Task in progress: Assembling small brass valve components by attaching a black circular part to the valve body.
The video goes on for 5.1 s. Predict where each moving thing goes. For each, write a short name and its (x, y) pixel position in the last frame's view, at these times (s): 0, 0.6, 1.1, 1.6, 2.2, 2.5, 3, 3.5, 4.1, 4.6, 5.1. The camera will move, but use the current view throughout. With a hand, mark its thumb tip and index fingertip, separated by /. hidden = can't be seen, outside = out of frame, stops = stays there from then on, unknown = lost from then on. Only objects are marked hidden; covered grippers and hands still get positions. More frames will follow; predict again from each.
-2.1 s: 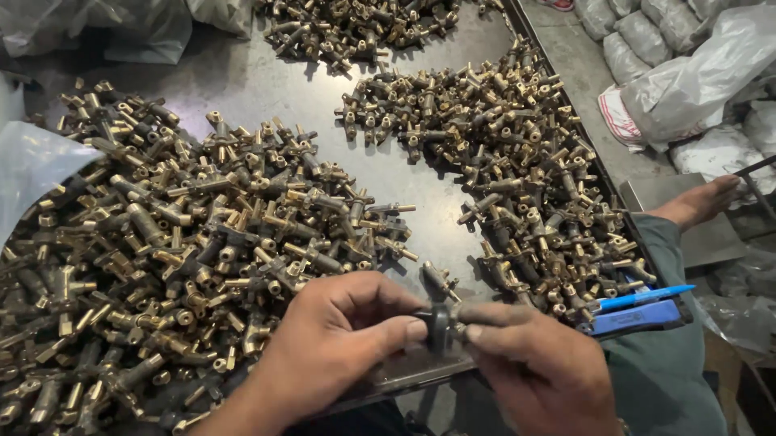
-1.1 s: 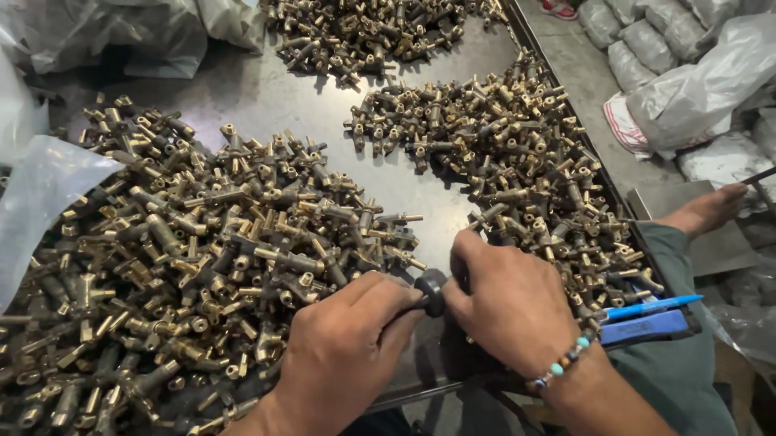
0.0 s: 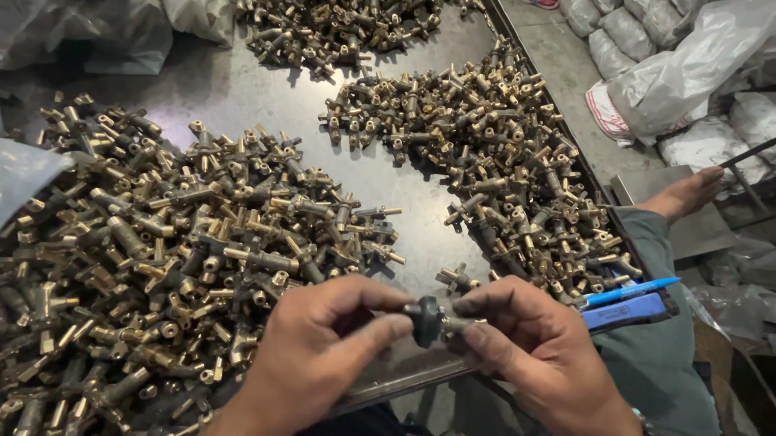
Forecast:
black round knob: (426, 322) (414, 301) (420, 306) (431, 306) (421, 322) (416, 298) (422, 308) (433, 313) (436, 328) (435, 309) (440, 318)
brass valve: (458, 326) (446, 193) hidden hidden hidden hidden hidden hidden hidden hidden hidden
brass valve: (458, 280) (458, 280) (481, 254) (463, 309) (456, 319) (502, 256) (312, 245) hidden hidden hidden hidden
brass valve: (470, 328) (470, 328) (470, 328) (470, 328) (470, 328) (470, 328) (465, 316) (461, 310) (469, 324) (352, 229) hidden
left hand: (400, 331)/(409, 313) (391, 318)/(391, 299) (400, 325)/(395, 306) (411, 326)/(408, 302) (399, 336)/(403, 316) (399, 314)/(396, 298) (406, 323)/(399, 307) (412, 331)/(409, 308) (415, 346)/(414, 331) (408, 328)/(410, 307) (422, 332)/(416, 319)
right hand: (477, 332)/(465, 312) (486, 229)/(484, 184) (473, 278)/(478, 261) (482, 310)/(465, 301) (459, 327)/(449, 315) (507, 261)/(486, 266) (455, 326)/(469, 303) (475, 288)/(469, 303) (471, 331)/(465, 329) (461, 276)/(463, 213) (484, 329)/(487, 314)

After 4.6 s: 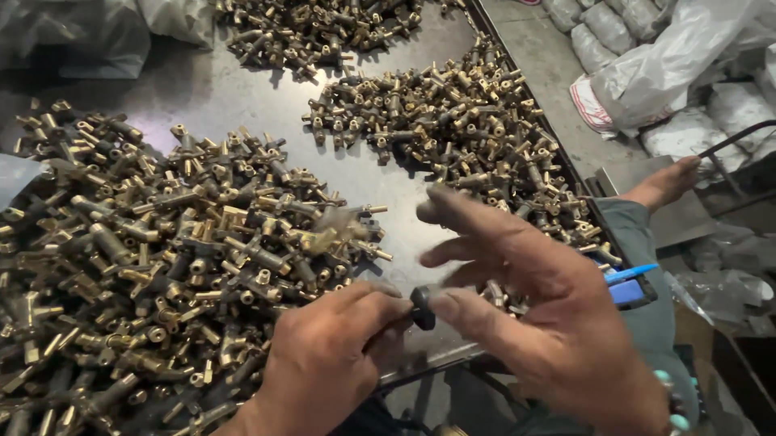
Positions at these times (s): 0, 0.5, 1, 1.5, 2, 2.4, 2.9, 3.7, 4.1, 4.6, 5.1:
black round knob: (422, 308) (427, 317) (429, 309) (441, 316) (442, 322) (430, 313) (432, 303) (435, 322) (426, 306) (428, 316) (426, 300)
brass valve: hidden (469, 313) (481, 300) (466, 314) (470, 322) (250, 253) hidden hidden hidden hidden hidden
brass valve: hidden (475, 265) (475, 265) (475, 265) (475, 265) (475, 265) (474, 284) (465, 321) (481, 222) hidden hidden
brass valve: hidden hidden hidden hidden hidden hidden hidden hidden hidden (484, 268) (479, 289)
left hand: (395, 328)/(397, 306) (410, 331)/(403, 318) (410, 323)/(405, 305) (419, 330)/(419, 307) (417, 336)/(423, 317) (409, 329)/(403, 315) (414, 319)/(408, 298) (412, 336)/(416, 318) (405, 324)/(398, 308) (410, 334)/(404, 316) (409, 318)/(401, 295)
right hand: (445, 275)/(446, 211) (473, 325)/(476, 310) (498, 307)/(491, 288) (471, 320)/(458, 316) (490, 305)/(480, 320) (482, 258)/(475, 200) (488, 282)/(478, 275) (468, 333)/(456, 332) (501, 278)/(490, 236) (478, 281)/(482, 247) (482, 300)/(477, 280)

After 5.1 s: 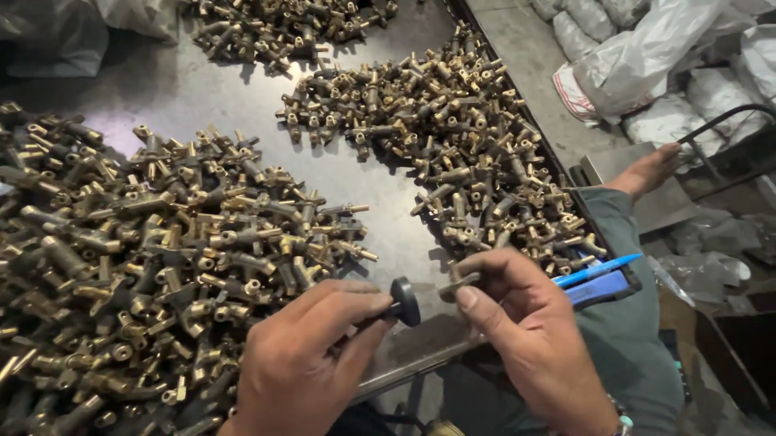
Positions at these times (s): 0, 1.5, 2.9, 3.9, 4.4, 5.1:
black round knob: (405, 302) (403, 302) (406, 297) (403, 296) (424, 320) (413, 305)
brass valve: (461, 286) (492, 256) hidden hidden hidden hidden
brass valve: hidden hidden (408, 267) (437, 293) (457, 313) hidden
left hand: (388, 320)/(379, 297) (380, 318)/(380, 299) (388, 316)/(380, 295) (382, 313)/(381, 288) (396, 336)/(400, 318) (398, 324)/(389, 310)
right hand: (465, 297)/(460, 276) (516, 250)/(496, 270) (429, 284)/(438, 262) (449, 308)/(434, 286) (475, 307)/(459, 304) unknown

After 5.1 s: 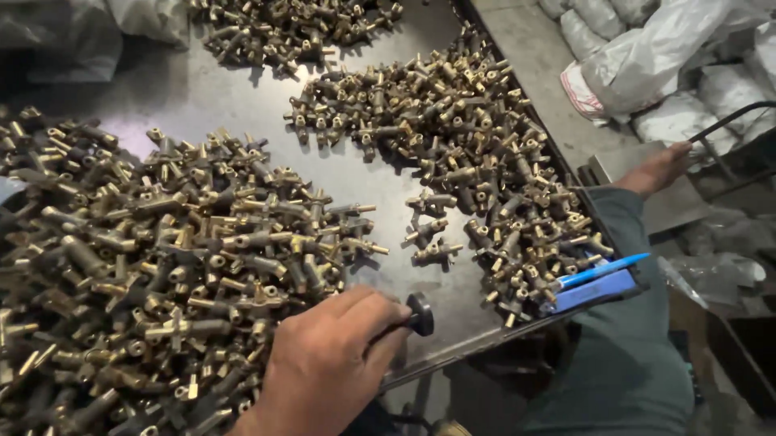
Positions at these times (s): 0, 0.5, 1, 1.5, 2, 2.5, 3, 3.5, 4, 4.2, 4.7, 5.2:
black round knob: (420, 315) (416, 310) (411, 315) (413, 306) (413, 307) (424, 333) (429, 334) (414, 314) (409, 305) (407, 304) (420, 316) (423, 329)
brass valve: (436, 253) (436, 253) (436, 256) (452, 267) (448, 306) (453, 330) (461, 328) hidden hidden hidden hidden hidden
brass valve: (426, 230) (426, 230) (426, 230) (426, 230) (426, 230) (426, 230) (426, 230) (426, 230) (458, 271) (452, 292) (449, 315) (451, 331)
left hand: (404, 334)/(396, 319) (400, 333)/(392, 318) (398, 334)/(387, 318) (396, 327)/(388, 301) (395, 327)/(390, 303) (404, 346)/(405, 322) (400, 354)/(406, 332) (397, 333)/(390, 316) (391, 329)/(384, 304) (393, 323)/(386, 301) (403, 337)/(397, 312) (400, 346)/(401, 322)

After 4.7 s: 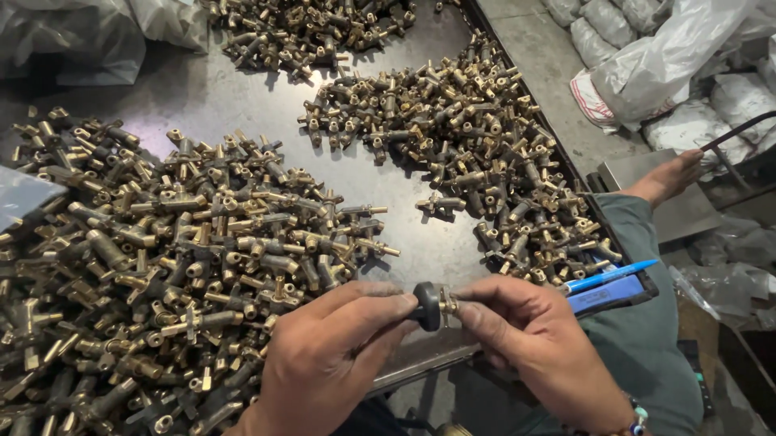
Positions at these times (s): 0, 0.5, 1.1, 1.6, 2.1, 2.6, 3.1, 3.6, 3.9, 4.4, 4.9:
black round knob: (427, 306) (429, 320) (423, 309) (418, 295) (435, 318) (440, 337) (428, 311) (429, 305) (426, 305) (421, 326) (415, 298)
brass valve: (441, 205) (441, 205) (436, 207) (455, 278) (462, 317) (471, 334) hidden hidden hidden hidden hidden
brass valve: hidden hidden hidden (487, 237) (487, 237) (487, 237) (493, 235) (488, 252) (465, 300) (449, 326) (499, 251)
left hand: (409, 327)/(404, 301) (405, 336)/(407, 312) (405, 327)/(400, 308) (400, 317)/(394, 290) (414, 336)/(410, 309) (411, 353)/(419, 329) (410, 327)/(406, 309) (409, 324)/(403, 300) (409, 322)/(405, 294) (399, 333)/(407, 312) (403, 320)/(394, 303)
right hand: (470, 313)/(452, 312) (458, 325)/(451, 321) (442, 210)/(452, 177) (478, 291)/(476, 273) (474, 332)/(467, 312) (487, 337)/(479, 326) (473, 244)/(489, 213) (483, 265)/(489, 255) (485, 304)/(480, 289) (463, 345)/(462, 325) (500, 265)/(494, 252)

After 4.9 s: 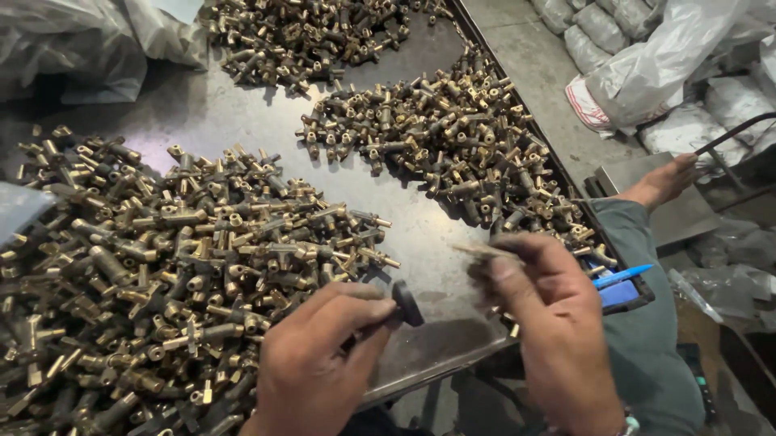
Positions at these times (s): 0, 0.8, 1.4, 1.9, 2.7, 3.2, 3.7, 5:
black round knob: (406, 304) (406, 304) (414, 312) (419, 327) (415, 318) (418, 319) (413, 303) (428, 343)
brass valve: hidden (462, 280) (452, 314) (456, 332) (236, 269) hidden hidden hidden
brass valve: hidden hidden hidden hidden hidden (442, 224) (455, 298) (465, 339)
left hand: (395, 327)/(385, 310) (391, 325)/(383, 304) (393, 334)/(392, 304) (403, 347)/(407, 315) (397, 335)/(395, 318) (401, 337)/(398, 320) (398, 325)/(391, 300) (403, 362)/(407, 337)
right hand: (489, 269)/(483, 256) (481, 289)/(476, 271) (471, 323)/(465, 306) (467, 338)/(465, 320) (453, 224)/(462, 173) (429, 248)/(450, 230) (476, 304)/(464, 296) (477, 335)/(470, 326)

